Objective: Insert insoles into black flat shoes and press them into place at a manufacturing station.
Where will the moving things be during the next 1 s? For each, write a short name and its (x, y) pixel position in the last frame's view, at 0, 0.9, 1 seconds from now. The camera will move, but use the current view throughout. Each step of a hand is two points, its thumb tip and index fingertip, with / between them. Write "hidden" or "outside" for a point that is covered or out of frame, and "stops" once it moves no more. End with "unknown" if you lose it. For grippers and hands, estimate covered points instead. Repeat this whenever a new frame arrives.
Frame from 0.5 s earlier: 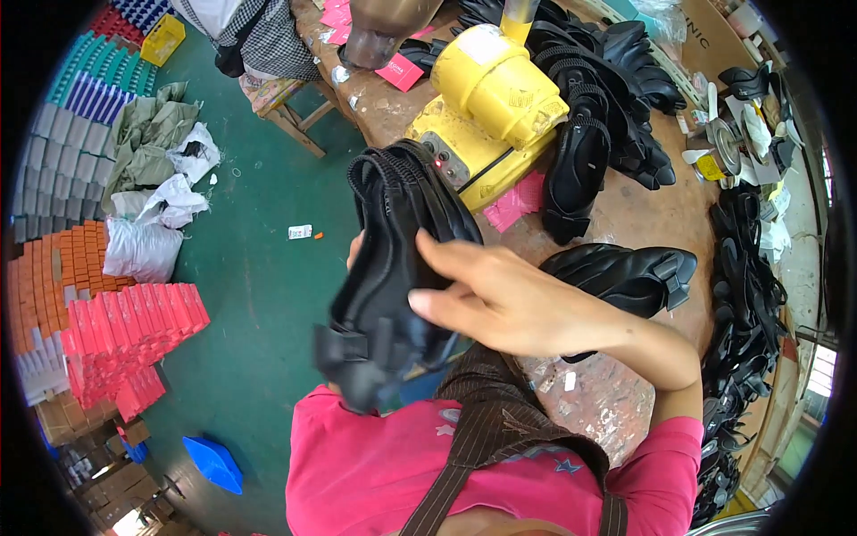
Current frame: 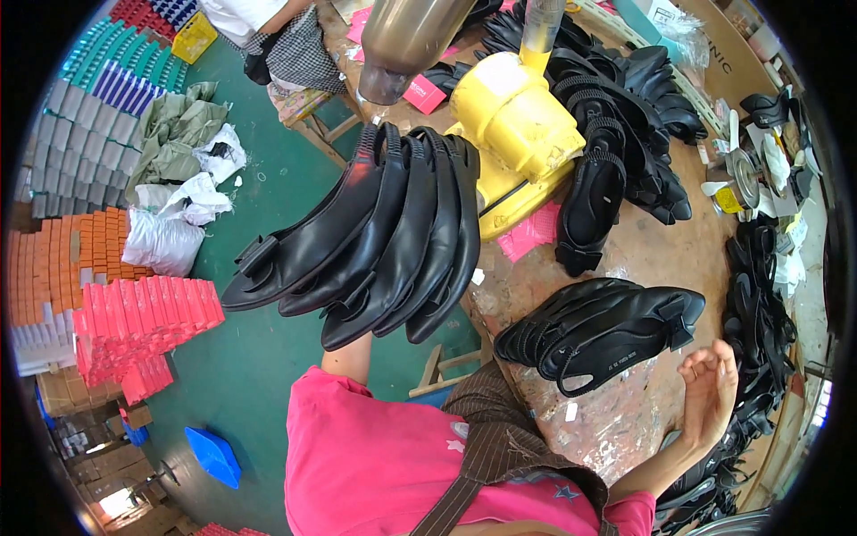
nested stack of black flat shoes: (382, 234) (346, 266) (355, 275)
right hand: (724, 369)/(713, 343) (726, 393)/(724, 367) (723, 393)/(721, 367)

